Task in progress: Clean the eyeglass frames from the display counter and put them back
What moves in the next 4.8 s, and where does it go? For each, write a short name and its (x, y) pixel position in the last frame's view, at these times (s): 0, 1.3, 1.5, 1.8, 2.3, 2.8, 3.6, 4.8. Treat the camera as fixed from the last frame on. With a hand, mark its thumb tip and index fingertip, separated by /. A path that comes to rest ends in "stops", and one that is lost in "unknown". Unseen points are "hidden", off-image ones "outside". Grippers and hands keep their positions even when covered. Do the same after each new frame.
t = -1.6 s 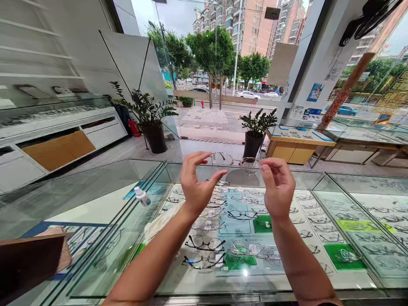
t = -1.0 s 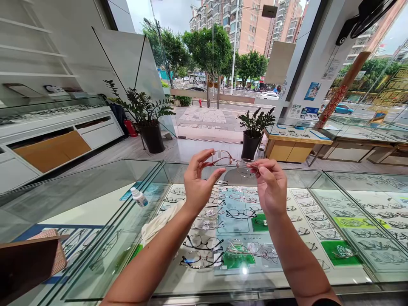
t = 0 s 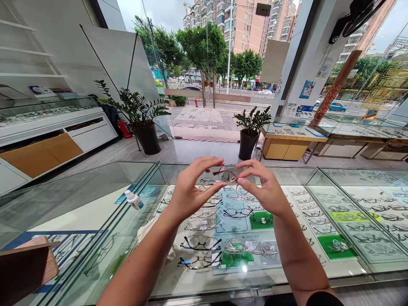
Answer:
thin rose-gold eyeglasses: (229, 175) (242, 189) (247, 197) (245, 225) (245, 229) stops
black round-rimmed eyeglasses: (238, 212) (238, 212) (238, 212) (238, 212) (238, 212) (248, 210) (228, 171) (221, 168)
left hand: (226, 185)/(225, 162) (248, 200)/(245, 200) (249, 204)/(245, 206) (246, 224)/(246, 226) (247, 225)/(246, 227) (241, 213)/(240, 212) (228, 173)/(226, 174) (220, 173)/(216, 179)
right hand: (239, 180)/(237, 183) (249, 206)/(243, 201) (267, 201)/(267, 209) (275, 194)/(283, 209) (271, 194)/(279, 209) (271, 194)/(278, 208) (238, 183)/(236, 183) (251, 166)/(247, 166)

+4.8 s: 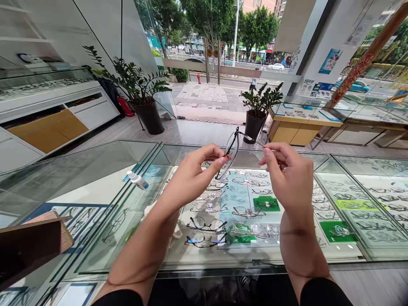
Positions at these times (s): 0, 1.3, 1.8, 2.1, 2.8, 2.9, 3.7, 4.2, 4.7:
black round-rimmed eyeglasses: (231, 152) (238, 155) (243, 155) (220, 140) (208, 170) (205, 173) (206, 221) (252, 170) (225, 159)
small white spray bottle: (137, 180) (137, 180) (137, 180) (137, 180) (137, 180) (137, 180) (138, 183) (188, 155) (202, 156)
left hand: (229, 158)/(224, 164) (235, 158)/(232, 162) (237, 159)/(234, 163) (219, 143)/(215, 147) (229, 165)/(229, 167) (226, 167)/(228, 168) (148, 179)/(143, 181) (153, 124)/(190, 164) (213, 143)/(209, 168)
right hand: (268, 152)/(261, 152) (245, 163)/(236, 160) (255, 152)/(246, 153) (258, 153)/(254, 166) (222, 176)/(221, 166) (221, 177)/(220, 167) (222, 188)/(222, 191) (247, 161)/(247, 172) (231, 163)/(226, 172)

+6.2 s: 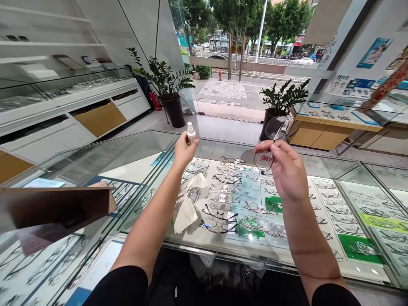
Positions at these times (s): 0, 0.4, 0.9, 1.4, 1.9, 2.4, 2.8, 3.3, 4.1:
black round-rimmed eyeglasses: (272, 143) (267, 147) (266, 150) (263, 158) (264, 161) (254, 166) (257, 166) (259, 158) (248, 162)
small white spray bottle: (191, 134) (181, 158) stops
cream cleaning cloth: (189, 204) (189, 204) (189, 204) (181, 209) (164, 210) (197, 204) (246, 189) (249, 160) (237, 156)
left hand: (199, 141)/(196, 134) (191, 163)/(186, 158) (181, 174)/(177, 175) (172, 198)/(171, 198) (155, 184)/(155, 184) (187, 157)/(185, 156) (238, 150)/(234, 150) (248, 145)/(245, 138) (239, 144)/(240, 143)
right hand: (271, 146)/(263, 150) (266, 151)/(258, 157) (266, 153)/(259, 158) (262, 162)/(254, 168) (263, 166)/(254, 172) (252, 171)/(246, 180) (255, 171)/(252, 183) (255, 159)/(251, 170) (247, 162)/(245, 174)

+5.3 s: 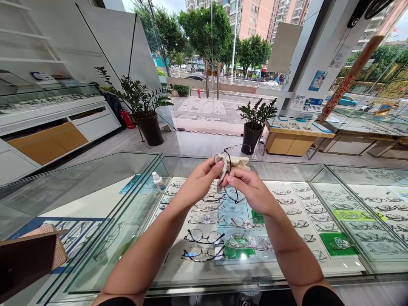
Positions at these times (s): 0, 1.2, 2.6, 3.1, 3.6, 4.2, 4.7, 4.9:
black round-rimmed eyeglasses: (229, 177) (228, 173) (226, 178) (228, 176) (228, 176) (227, 175) (240, 164) (239, 160)
cream cleaning cloth: (228, 165) (235, 164) (226, 171) (226, 167) (225, 168) (226, 167) (221, 173) (226, 182)
left hand: (225, 162)/(225, 172) (228, 167)/(223, 169) (218, 160)/(223, 171) (221, 163)/(222, 164) (219, 163)/(221, 165) (220, 157)/(223, 168) (221, 165)/(225, 169) (232, 176)/(234, 180)
right hand: (227, 177)/(225, 189) (225, 178)/(221, 185) (224, 182)/(222, 190) (226, 178)/(223, 187) (225, 179)/(222, 188) (223, 178)/(219, 186) (244, 164)/(236, 166) (239, 166)/(231, 168)

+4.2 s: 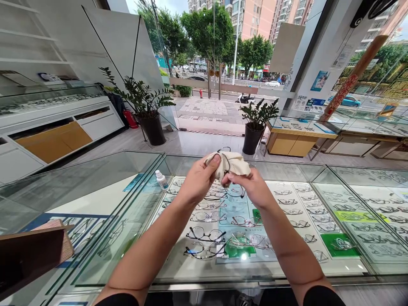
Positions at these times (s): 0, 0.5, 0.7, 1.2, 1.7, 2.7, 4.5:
black round-rimmed eyeglasses: (229, 173) (242, 163) (241, 159) (242, 159) (243, 159) (242, 160) (267, 222)
cream cleaning cloth: (229, 165) (223, 171) (229, 179) (233, 180) (237, 179) (232, 177) hidden
left hand: (223, 155)/(225, 167) (224, 163)/(228, 167) (234, 173)/(237, 178) (239, 171)/(240, 172) (240, 173)/(243, 171) (238, 169)/(238, 169) unknown
right hand: (226, 176)/(222, 184) (246, 162)/(238, 164) (241, 164)/(233, 167) (239, 163)/(232, 165) (241, 160)/(235, 162) (239, 161)/(236, 162) (274, 218)/(269, 219)

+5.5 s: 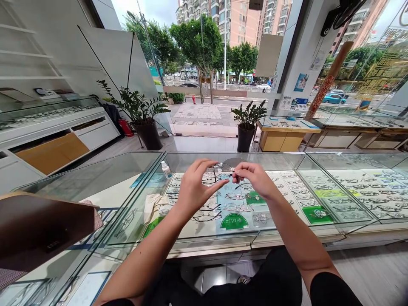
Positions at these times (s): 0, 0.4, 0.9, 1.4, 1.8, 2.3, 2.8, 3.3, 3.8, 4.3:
black round-rimmed eyeglasses: (228, 176) (226, 145) (220, 138) (221, 138) (220, 138) (221, 139) (222, 137) stops
left hand: (227, 180)/(219, 164) (220, 150)/(208, 137) (215, 144)/(203, 133) (217, 145)/(204, 133) (217, 144)/(204, 133) (217, 144)/(204, 133) (218, 144)/(206, 134) (218, 144)/(207, 134) (216, 140)/(203, 128) (216, 142)/(203, 130)
right hand: (234, 170)/(234, 178) (242, 148)/(247, 135) (230, 146)/(237, 131) (231, 146)/(236, 132) (231, 145)/(234, 132) (230, 145)/(234, 132) (232, 144)/(236, 131) (233, 144)/(237, 131) (240, 138)/(243, 128) (240, 136)/(239, 129)

